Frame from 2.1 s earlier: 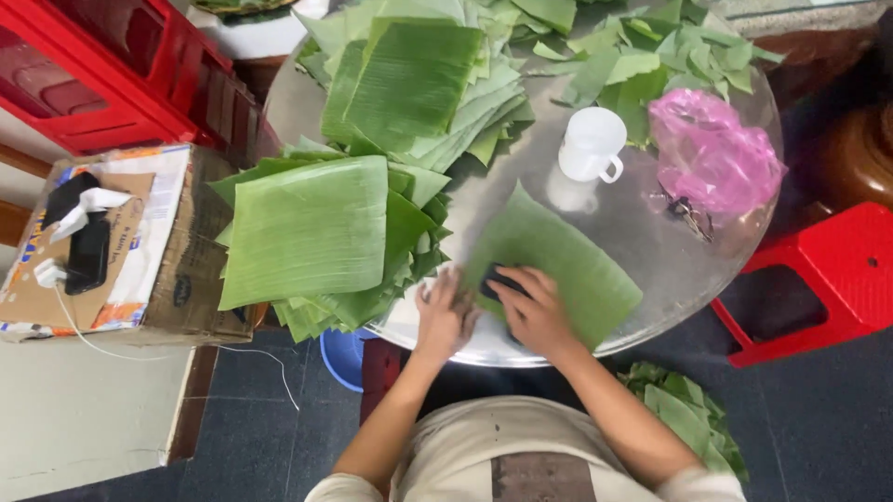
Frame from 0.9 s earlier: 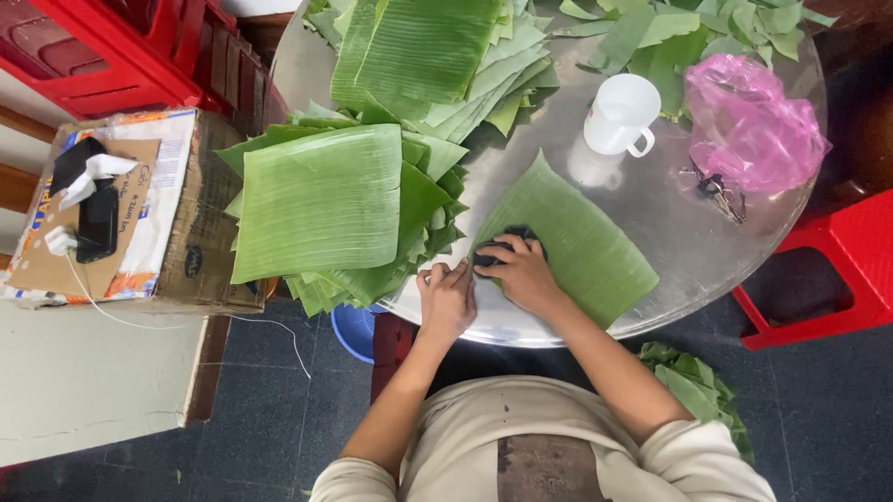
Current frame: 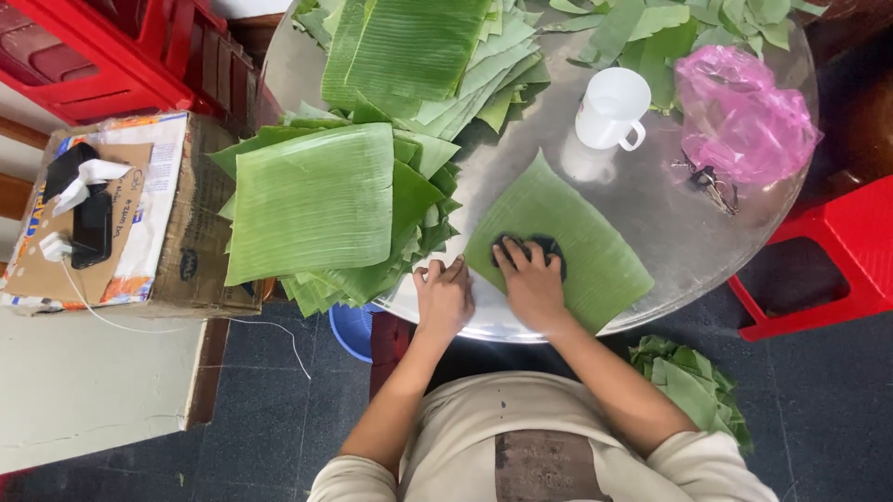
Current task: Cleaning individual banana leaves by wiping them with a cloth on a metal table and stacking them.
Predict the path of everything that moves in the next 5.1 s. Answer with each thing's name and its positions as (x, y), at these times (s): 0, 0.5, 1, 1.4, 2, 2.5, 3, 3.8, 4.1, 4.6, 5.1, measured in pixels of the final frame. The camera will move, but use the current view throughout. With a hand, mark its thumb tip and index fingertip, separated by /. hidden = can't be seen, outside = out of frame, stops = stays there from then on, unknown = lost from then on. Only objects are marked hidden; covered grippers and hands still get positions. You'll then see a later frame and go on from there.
dark cloth: (530, 254) (531, 261) (538, 266) (547, 264) (564, 264) (573, 273) (585, 283) (613, 312) (629, 309) (517, 213) (508, 224)
broad banana leaf piece: (558, 247) (557, 252) (564, 257) (562, 247) (558, 230) (555, 222) (559, 225) (560, 232) (555, 232) (548, 228) (547, 257)
left hand: (467, 278)/(466, 265) (472, 278)/(465, 265) (480, 274)/(493, 259) (478, 267)/(493, 253) (504, 265)/(489, 239) (502, 264)/(488, 235) (502, 265)/(489, 237) (503, 264)/(490, 236) (495, 254)/(494, 232) (505, 269)/(466, 220) (497, 285)/(470, 221)
right hand: (516, 278)/(495, 252) (518, 288)/(490, 272) (516, 292)/(496, 273) (528, 293)/(506, 266) (536, 293)/(521, 267) (543, 303)/(532, 272) (559, 314)/(542, 285) (606, 349)/(573, 326) (637, 329)/(610, 309) (492, 230)/(487, 215) (485, 241)/(476, 225)

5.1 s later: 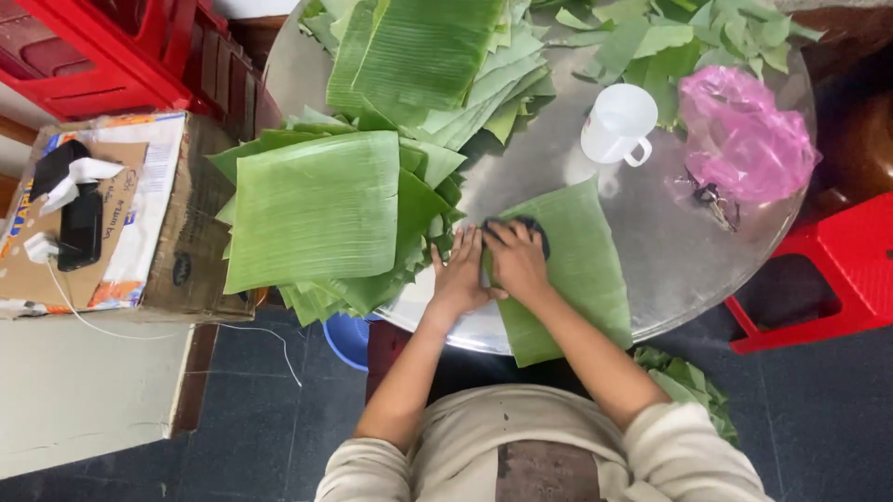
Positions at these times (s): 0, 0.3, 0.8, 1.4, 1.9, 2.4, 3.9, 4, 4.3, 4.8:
dark cloth: (518, 236) (569, 203) (520, 215) (505, 216) (496, 255) (550, 243) (617, 251) (634, 250) (561, 284) (528, 280)
broad banana leaf piece: (558, 271) (550, 277) (555, 278) (555, 274) (561, 274) (562, 271) (548, 254) (552, 258) stops
right hand: (493, 252)/(484, 236) (553, 216)/(546, 201) (515, 230)/(514, 227) (500, 220)/(502, 221) (491, 270)/(491, 268) (541, 245)/(540, 241) (611, 260)/(607, 252) (615, 260)/(611, 251) (557, 293)/(551, 291) (528, 298)/(518, 291)

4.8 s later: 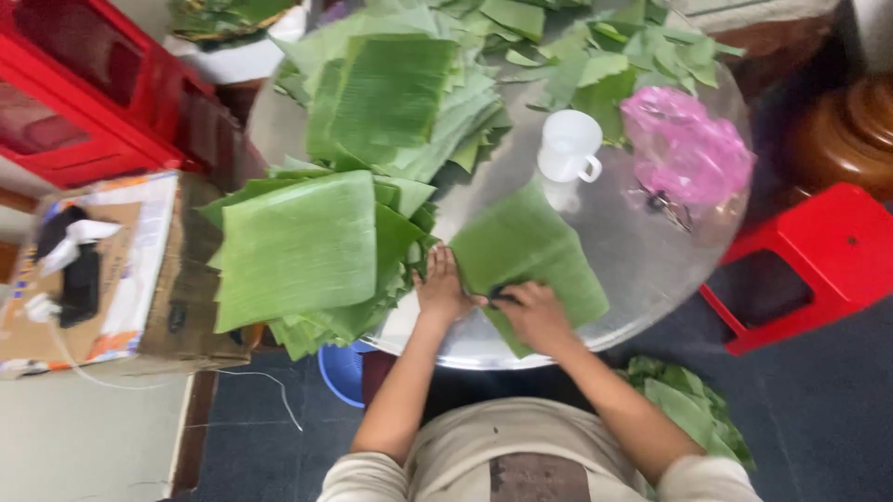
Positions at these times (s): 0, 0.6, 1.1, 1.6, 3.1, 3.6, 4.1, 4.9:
dark cloth: (504, 294) (468, 261) (463, 204) (476, 203) (635, 259) (655, 254) (471, 248) (558, 296)
broad banana leaf piece: (527, 268) (523, 258) (522, 260) (523, 260) (535, 261) (534, 290) (536, 287) (528, 284)
left hand: (486, 302)/(449, 250) (490, 300)/(442, 254) (490, 299)/(440, 253) (489, 296)/(440, 250) (522, 336)/(537, 319) (460, 260)/(442, 237) (449, 268)/(447, 256) (469, 281)/(447, 252)
right hand: (506, 311)/(495, 305) (467, 268)/(459, 268) (461, 213)/(453, 212) (471, 220)/(465, 212) (633, 258)/(632, 253) (650, 253)/(654, 243) (462, 264)/(452, 249) (543, 311)/(530, 298)

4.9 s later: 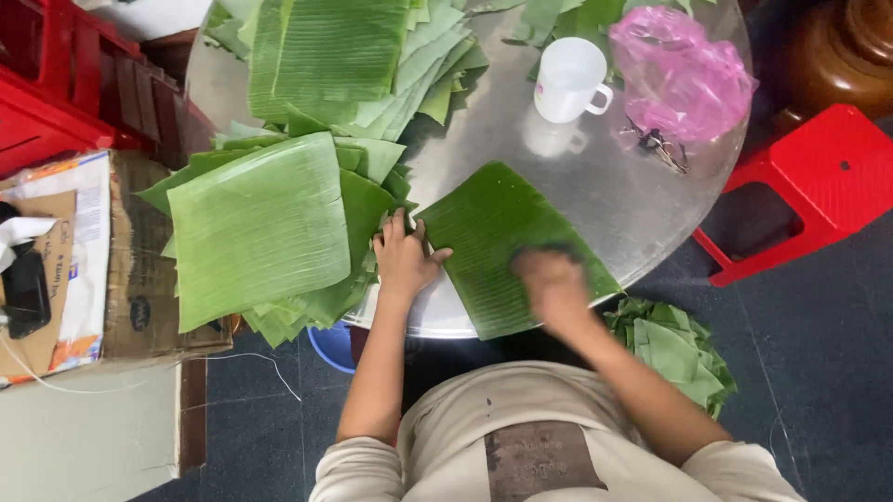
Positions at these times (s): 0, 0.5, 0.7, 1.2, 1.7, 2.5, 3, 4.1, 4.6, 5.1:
dark cloth: (544, 261) (555, 271) (584, 247) (572, 224) (627, 235) (637, 225) (638, 229) (617, 232) stops
broad banana leaf piece: (512, 251) (511, 250) (506, 250) (510, 252) (510, 253) (304, 211) (246, 253) (268, 250) stops
narrow banana leaf piece: (339, 49) (339, 49) (339, 49) (339, 49) (339, 49) (339, 49) (339, 49) (342, 42) (475, 201) (467, 260)
left hand: (449, 254)/(423, 224) (453, 264)/(422, 225) (454, 263)/(422, 225) (451, 264)/(424, 227) (449, 263)/(425, 226) (218, 229)/(188, 220) (368, 175)/(350, 158) (366, 79)/(371, 80) (490, 249)/(494, 245) (529, 367)/(523, 359)
right hand: (530, 277)/(516, 265) (546, 292)/(524, 276) (568, 266)/(549, 242) (554, 242)/(542, 217) (616, 254)/(609, 226) (637, 235)/(630, 225) (634, 237)/(630, 226) unknown

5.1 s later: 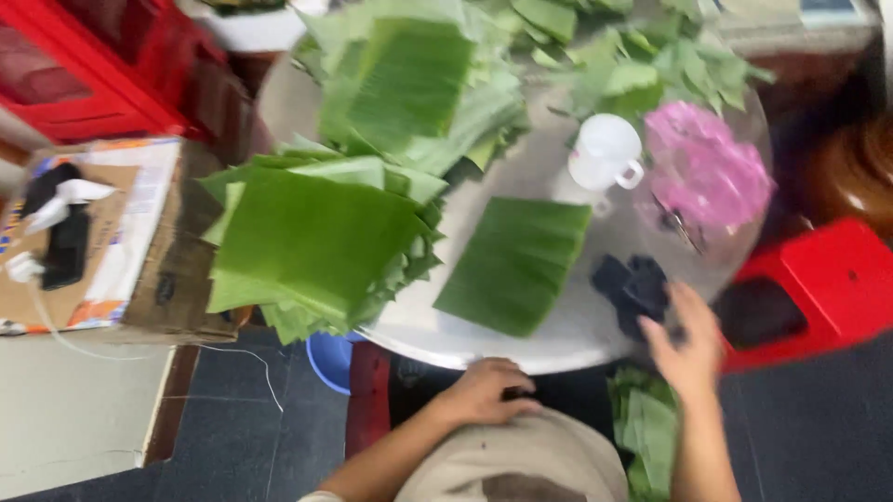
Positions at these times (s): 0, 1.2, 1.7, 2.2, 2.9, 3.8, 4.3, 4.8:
dark cloth: (632, 290) (482, 304) (505, 233) (504, 212) (487, 301) (569, 327) (508, 295) (502, 253)
narrow banana leaf piece: (513, 265) (513, 265) (544, 229) (558, 228) (585, 265) (610, 275) (571, 267) (558, 284)
left hand: (539, 401)/(533, 393) (499, 369)/(495, 341) (491, 363)/(487, 344) (479, 349)/(484, 336) (475, 368)/(484, 349) (505, 352)/(505, 300) (481, 357)/(478, 316) (483, 360)/(478, 314)
right hand: (655, 324)/(684, 293) (479, 315)/(476, 299) (494, 243)/(500, 228) (494, 218)/(506, 208) (484, 307)/(489, 296) (559, 336)/(563, 327) (499, 300)/(499, 288) (505, 252)/(507, 248)

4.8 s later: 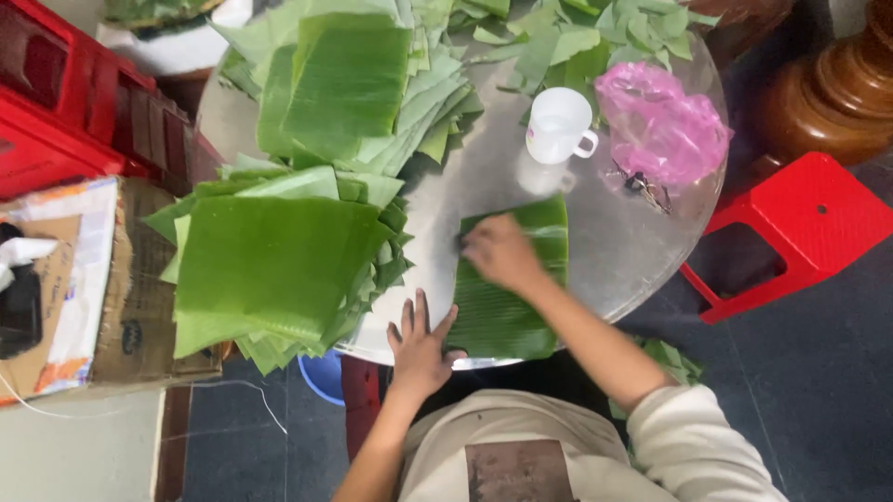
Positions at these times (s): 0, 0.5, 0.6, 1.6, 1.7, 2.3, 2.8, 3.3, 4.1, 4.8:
dark cloth: (472, 241) (586, 196) (604, 215) (618, 225) (592, 243) (453, 274) (436, 220) (434, 204) (481, 294) (449, 237)
narrow banana leaf piece: (509, 279) (510, 282) (512, 286) (493, 295) (494, 292) (497, 286) (497, 280) (500, 273) (510, 284) (516, 283)
left hand: (468, 355)/(456, 309) (470, 366)/(466, 328) (476, 384)/(478, 345) (440, 284)/(424, 253) (456, 326)/(423, 280) (477, 351)/(418, 286) (475, 349)/(425, 281) (487, 327)/(449, 266) (437, 270)/(434, 245) (442, 285)/(425, 249)
right hand: (474, 241)/(476, 235) (575, 201)/(583, 187) (594, 216)/(603, 204) (607, 222)/(619, 216) (572, 245)/(582, 233) (431, 280)/(435, 264) (403, 216)/(408, 207) (426, 208)/(430, 196) (457, 307)/(453, 302) (430, 250)/(423, 235)

